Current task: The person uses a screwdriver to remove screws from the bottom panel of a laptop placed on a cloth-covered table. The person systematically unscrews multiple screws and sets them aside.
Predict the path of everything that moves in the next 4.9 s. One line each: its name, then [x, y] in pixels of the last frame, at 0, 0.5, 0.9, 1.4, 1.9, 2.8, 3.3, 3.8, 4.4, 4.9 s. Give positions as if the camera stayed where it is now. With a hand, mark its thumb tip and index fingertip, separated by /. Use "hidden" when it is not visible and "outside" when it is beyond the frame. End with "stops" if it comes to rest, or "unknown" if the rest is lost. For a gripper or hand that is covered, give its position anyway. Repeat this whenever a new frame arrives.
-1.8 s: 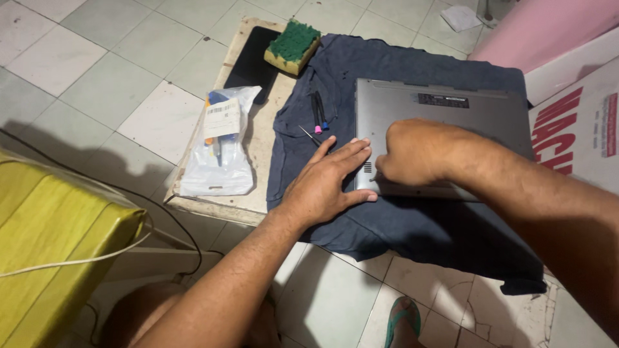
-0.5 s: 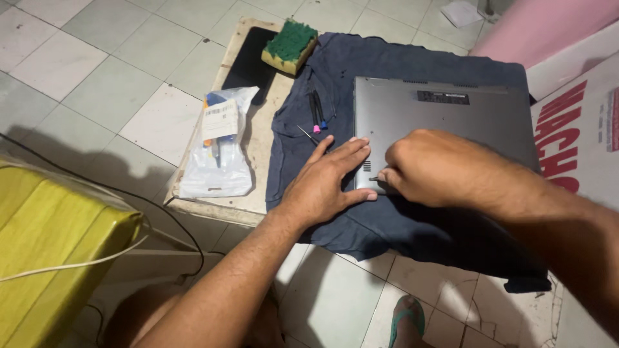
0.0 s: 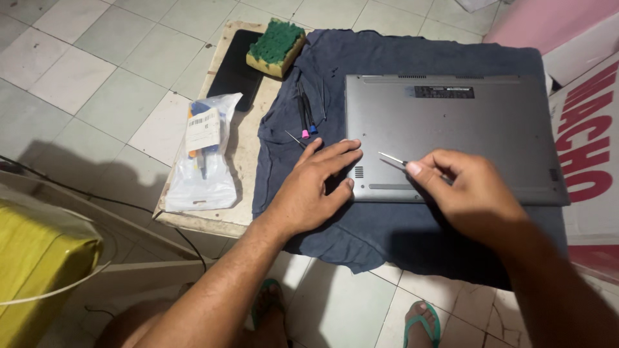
black metal tweezers: [406, 164] [400, 180] [397, 179] [397, 180] [401, 178] [393, 169] [395, 173] [379, 169] [370, 173] [371, 172]
left hand: [351, 185]/[360, 153] [358, 185]/[360, 152] [354, 184]/[360, 150] [354, 184]/[360, 152] [351, 180]/[357, 152] [344, 183]/[361, 175] [350, 183]/[359, 175] stops
right hand: [412, 171]/[414, 182] [390, 187]/[401, 186] [389, 190]/[398, 181] [390, 192]/[397, 180] [396, 187]/[397, 178] [397, 180]/[399, 165] [403, 180]/[406, 172] [383, 169]/[385, 157] [380, 167]/[393, 162] [378, 165]/[395, 162]

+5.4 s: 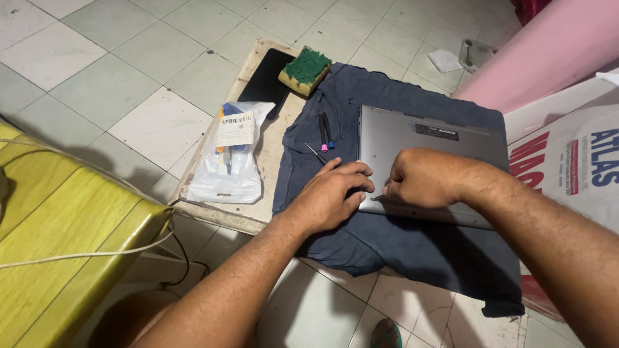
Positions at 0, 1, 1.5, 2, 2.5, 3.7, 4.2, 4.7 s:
left hand: [362, 198]/[370, 192] [362, 197]/[370, 191] [364, 196]/[370, 191] [364, 197]/[372, 191] [373, 199]/[382, 189] [361, 193]/[376, 189] [374, 197]/[381, 197] [377, 198]/[378, 199]
right hand: [387, 191]/[400, 199] [386, 190]/[401, 198] [387, 190]/[400, 198] [388, 191]/[400, 198] [377, 195]/[400, 189] [386, 197]/[391, 194] [376, 200]/[393, 192] [377, 195]/[398, 187]

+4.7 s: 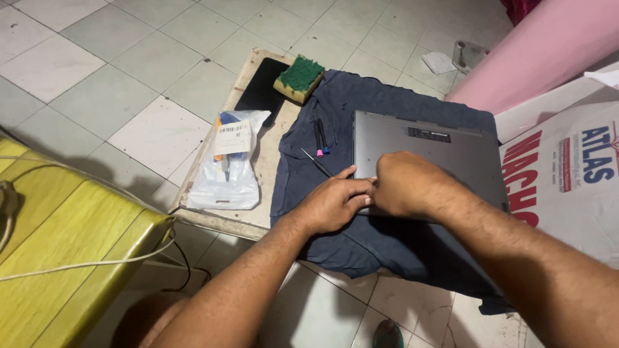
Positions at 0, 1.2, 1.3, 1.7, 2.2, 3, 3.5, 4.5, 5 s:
black metal tweezers: hidden [381, 193] [395, 187] [416, 198] [419, 200] [414, 199] [413, 200] [418, 196] [426, 197]
left hand: [371, 199]/[371, 200] [356, 200]/[366, 190] [360, 203]/[366, 191] [370, 200]/[370, 186] [384, 152]/[383, 132] [378, 133]/[369, 129] [383, 129]/[383, 129] [389, 132]/[383, 129] [395, 160]/[400, 146]
right hand: [370, 197]/[391, 188] [389, 190]/[402, 194] [402, 188]/[408, 193] [416, 204]/[418, 196] [418, 204]/[418, 198] [416, 204]/[415, 200] [415, 205]/[414, 201] [418, 200]/[417, 197] [428, 202]/[419, 192]

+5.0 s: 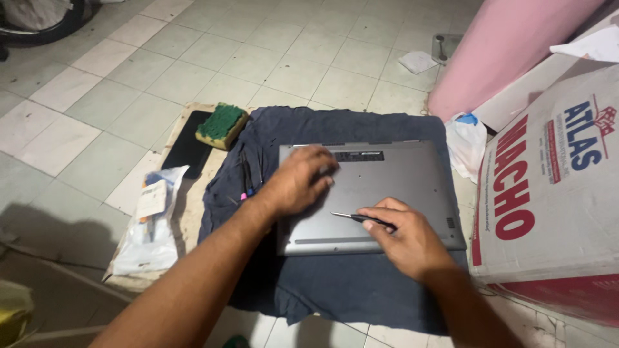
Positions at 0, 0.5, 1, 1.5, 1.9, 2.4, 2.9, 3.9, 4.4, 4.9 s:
black metal tweezers: [364, 218] [353, 239] [341, 243] [336, 247] [337, 247] [339, 245] [334, 245] [338, 239] stops
left hand: [331, 182]/[336, 165] [331, 255]/[335, 234] [337, 256]/[337, 238] [338, 256]/[337, 237] [338, 257]/[338, 239] [338, 255]/[337, 239] [338, 254]/[338, 234] [336, 249]/[336, 232] [339, 248]/[337, 227] [346, 235]/[351, 234]
right hand: [365, 224]/[358, 213] [363, 244]/[366, 237] [347, 233]/[354, 226] [340, 228]/[343, 216] [341, 232]/[338, 212] [341, 225]/[342, 208] [336, 235]/[329, 217] [345, 233]/[365, 233] [338, 231]/[358, 230] [322, 217]/[366, 236]

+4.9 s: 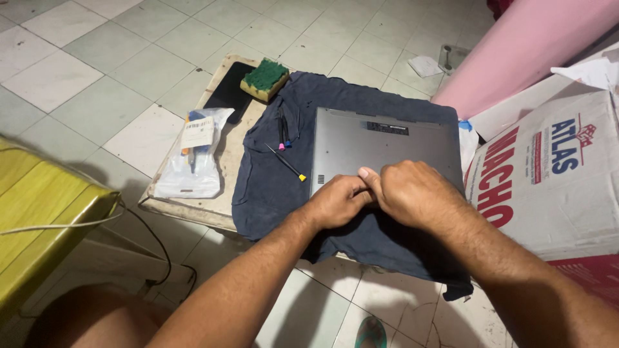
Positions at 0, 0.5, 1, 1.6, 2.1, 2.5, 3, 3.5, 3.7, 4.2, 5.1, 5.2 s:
left hand: [374, 196]/[376, 197] [373, 194]/[374, 192] [357, 211]/[353, 180] [360, 211]/[355, 183] [363, 204]/[362, 180] [377, 199]/[384, 191] [371, 198]/[372, 198] [373, 199]/[373, 189] [363, 217]/[362, 185] [358, 208]/[360, 187] stops
right hand: [362, 173]/[395, 196] [359, 172]/[393, 194] [371, 190]/[388, 193] [372, 189]/[390, 192] [373, 191]/[389, 190] [374, 183]/[392, 191] [365, 178]/[391, 194] [367, 182]/[389, 190] [373, 191]/[391, 190] [378, 195]/[390, 192] stops

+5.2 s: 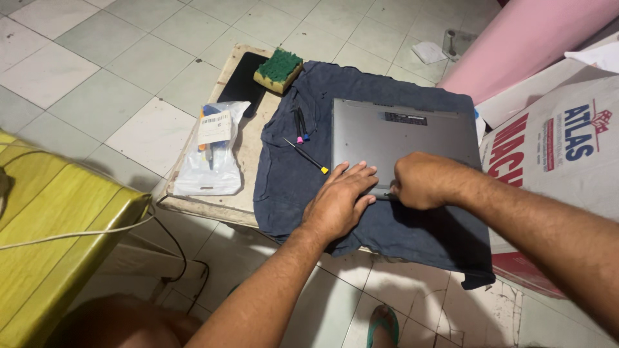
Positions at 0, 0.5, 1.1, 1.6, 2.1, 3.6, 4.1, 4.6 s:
black metal tweezers: [389, 195] [396, 192] [391, 197] [385, 196] [416, 185] [481, 183] [468, 190] [460, 202]
left hand: [374, 200]/[376, 180] [374, 199]/[378, 180] [375, 200]/[378, 182] [372, 200]/[377, 182] [370, 201]/[374, 182] [375, 208]/[364, 169] [379, 205]/[375, 180] [429, 211]/[429, 187]
right hand: [395, 192]/[412, 193] [394, 188]/[418, 209] [395, 196]/[415, 196] [401, 199]/[408, 197] [419, 190]/[421, 193] [483, 194]/[483, 197] [472, 196]/[467, 195] [458, 207]/[459, 202]

